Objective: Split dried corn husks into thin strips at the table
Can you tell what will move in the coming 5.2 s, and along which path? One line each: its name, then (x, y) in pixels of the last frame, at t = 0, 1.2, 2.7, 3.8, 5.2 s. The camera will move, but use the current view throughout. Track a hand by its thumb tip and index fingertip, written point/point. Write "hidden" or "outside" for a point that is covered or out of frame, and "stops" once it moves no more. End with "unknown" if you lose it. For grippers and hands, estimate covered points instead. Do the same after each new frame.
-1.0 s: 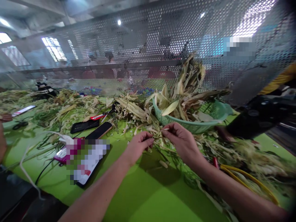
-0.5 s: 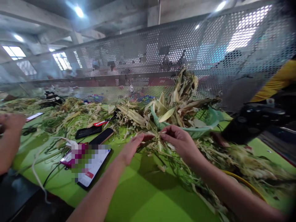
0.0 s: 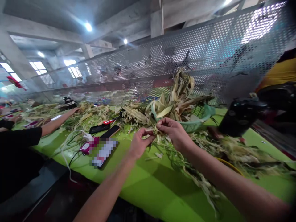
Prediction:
pale dried corn husk strip: (156, 128) (152, 130) (151, 136) (157, 139) (155, 139)
left hand: (156, 138)/(154, 134) (151, 128)/(148, 130) (148, 126)/(150, 132) (157, 135)/(157, 139) (154, 132)/(154, 137)
right hand: (156, 125)/(159, 126) (154, 135)/(158, 132) (155, 146)/(156, 147) (157, 142)/(160, 148) (155, 143)/(158, 145)

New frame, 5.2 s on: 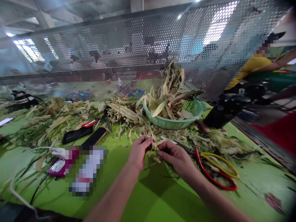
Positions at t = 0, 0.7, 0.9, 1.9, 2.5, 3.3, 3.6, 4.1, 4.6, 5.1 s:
pale dried corn husk strip: (155, 145) (152, 143) (153, 140) (161, 140) (162, 145) (151, 145) (154, 132) (147, 136) (152, 136) (151, 135)
left hand: (154, 138)/(153, 142) (149, 135)/(148, 139) (148, 134)/(150, 136) (161, 145)/(163, 147) (166, 149)/(165, 149) (149, 147)/(147, 150) (151, 142)/(151, 145) (152, 138)/(151, 138) (156, 141)/(156, 143) (156, 140)/(158, 141)
right hand: (157, 152)/(158, 152) (156, 153)/(156, 152) (158, 150)/(158, 148) (164, 145)/(163, 135) (165, 146)/(166, 145) (157, 150)/(151, 142) (160, 145)/(156, 138) (158, 151)/(158, 144) (159, 148)/(162, 152) (162, 145)/(164, 152)

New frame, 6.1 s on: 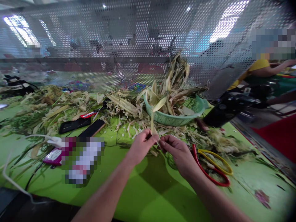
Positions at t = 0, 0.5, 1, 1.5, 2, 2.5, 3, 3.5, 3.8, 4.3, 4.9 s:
left hand: (159, 136)/(157, 138) (159, 137)/(157, 139) (157, 135)/(157, 135) (160, 138)/(160, 135) (163, 139)/(160, 138) (161, 140)/(158, 137) (161, 142)/(158, 138) (163, 143)/(159, 140) (163, 142)/(160, 138) (161, 141)/(158, 138) (160, 143)/(157, 139)
right hand: (160, 140)/(160, 144) (159, 144)/(160, 138) (159, 147)/(156, 143) (160, 143)/(160, 144) (161, 142)/(165, 142) stops

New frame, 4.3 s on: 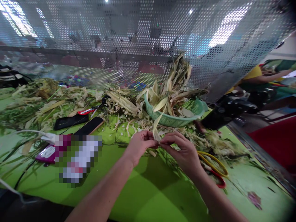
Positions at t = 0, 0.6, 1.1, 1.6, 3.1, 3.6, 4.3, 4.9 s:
pale dried corn husk strip: (156, 129) (160, 128) (161, 129) (159, 128) (160, 128) (167, 137) (166, 135) (165, 131)
left hand: (162, 142)/(158, 139) (161, 144)/(158, 139) (162, 144)/(160, 140) (160, 143)/(156, 141) (161, 142)/(157, 142) (162, 141)/(160, 144) (160, 142)/(159, 143) (160, 139)/(158, 143)

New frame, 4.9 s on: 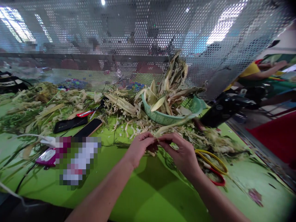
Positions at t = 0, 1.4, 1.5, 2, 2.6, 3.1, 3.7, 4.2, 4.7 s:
pale dried corn husk strip: (162, 131) (154, 130) (155, 129) (164, 135) (160, 131) (163, 130) (157, 132) (160, 132) (157, 132)
left hand: (157, 139)/(155, 142) (156, 138)/(157, 143) (156, 138)/(156, 144) (159, 140)/(161, 146) (157, 139)/(158, 148) (160, 141)/(158, 146) (156, 140)/(156, 144) (159, 141)/(159, 144) (157, 140)/(156, 143)

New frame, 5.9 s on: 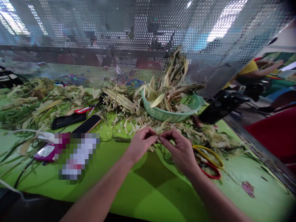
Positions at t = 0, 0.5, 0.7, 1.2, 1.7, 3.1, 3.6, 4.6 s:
pale dried corn husk strip: (158, 134) (158, 130) (159, 129) (157, 133) (157, 133) (160, 131) (146, 121) (150, 125)
left hand: (159, 137)/(156, 138) (158, 136)/(157, 138) (159, 136)/(157, 139) (157, 135)/(156, 138) (158, 136)/(158, 138) (157, 135)/(156, 136) (145, 124)/(144, 126) (150, 128)/(149, 131)
right hand: (160, 138)/(161, 139) (160, 137)/(161, 138) (161, 136)/(162, 137) (160, 136)/(161, 138) (161, 137)/(162, 136) (166, 132)/(165, 134) (178, 135)/(176, 134) unknown

